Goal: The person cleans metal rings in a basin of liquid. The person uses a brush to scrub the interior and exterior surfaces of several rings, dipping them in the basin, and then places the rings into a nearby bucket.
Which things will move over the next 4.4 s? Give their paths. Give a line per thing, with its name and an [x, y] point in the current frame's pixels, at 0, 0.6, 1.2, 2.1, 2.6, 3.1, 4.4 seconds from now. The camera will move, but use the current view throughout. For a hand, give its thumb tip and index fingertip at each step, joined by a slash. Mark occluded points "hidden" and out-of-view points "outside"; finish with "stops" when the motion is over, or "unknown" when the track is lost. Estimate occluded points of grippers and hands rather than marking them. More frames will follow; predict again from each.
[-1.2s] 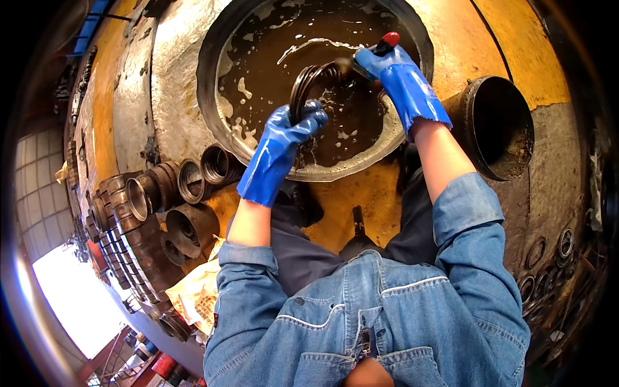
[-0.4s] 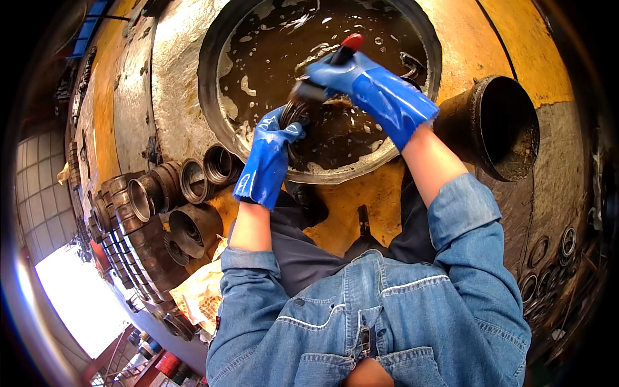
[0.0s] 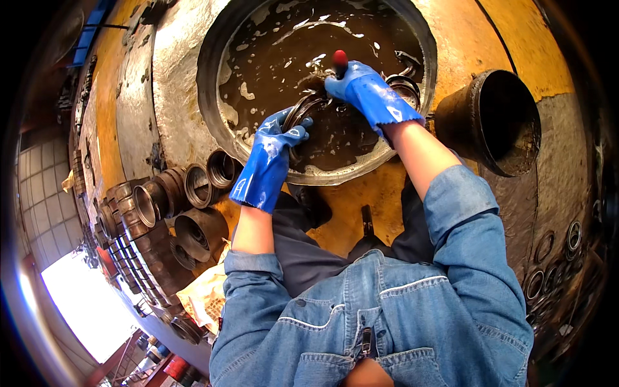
stack of dark metal rings: [304, 116] [308, 108] [294, 115] [281, 105] [289, 108] [302, 101] [288, 116]
scrub brush with red-tipped black handle: [334, 75] [372, 53] [337, 71] [306, 102] [314, 100] [352, 63] [350, 68]
left hand: [305, 124]/[306, 108] [315, 120]/[315, 115] [294, 124]/[284, 115] [269, 97]/[272, 90] [277, 105]/[282, 97] [312, 119]/[313, 110] [297, 122]/[295, 114]
right hand: [329, 78]/[339, 80] [357, 57]/[369, 62] [315, 76]/[320, 89] [301, 105]/[305, 100] [316, 113]/[311, 108] [339, 66]/[355, 74] [336, 80]/[345, 82]

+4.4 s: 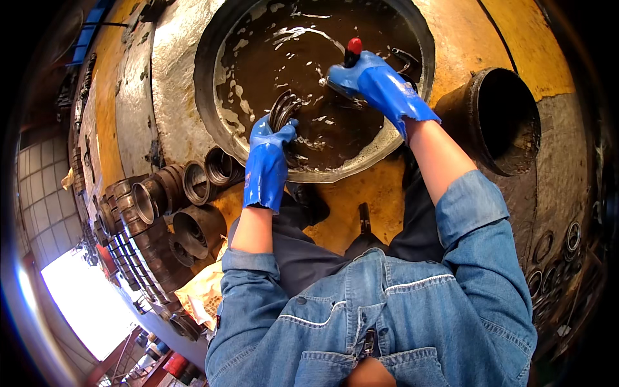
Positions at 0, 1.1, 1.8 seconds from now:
stack of dark metal rings: [284, 114] [302, 120] [299, 114]
scrub brush with red-tipped black handle: [346, 66] [328, 58] [325, 99]
left hand: [294, 120]/[292, 111] [307, 133]/[303, 124] [281, 108]/[285, 106]
right hand: [333, 77]/[342, 80] [315, 61]/[328, 65] [306, 111]/[318, 120]

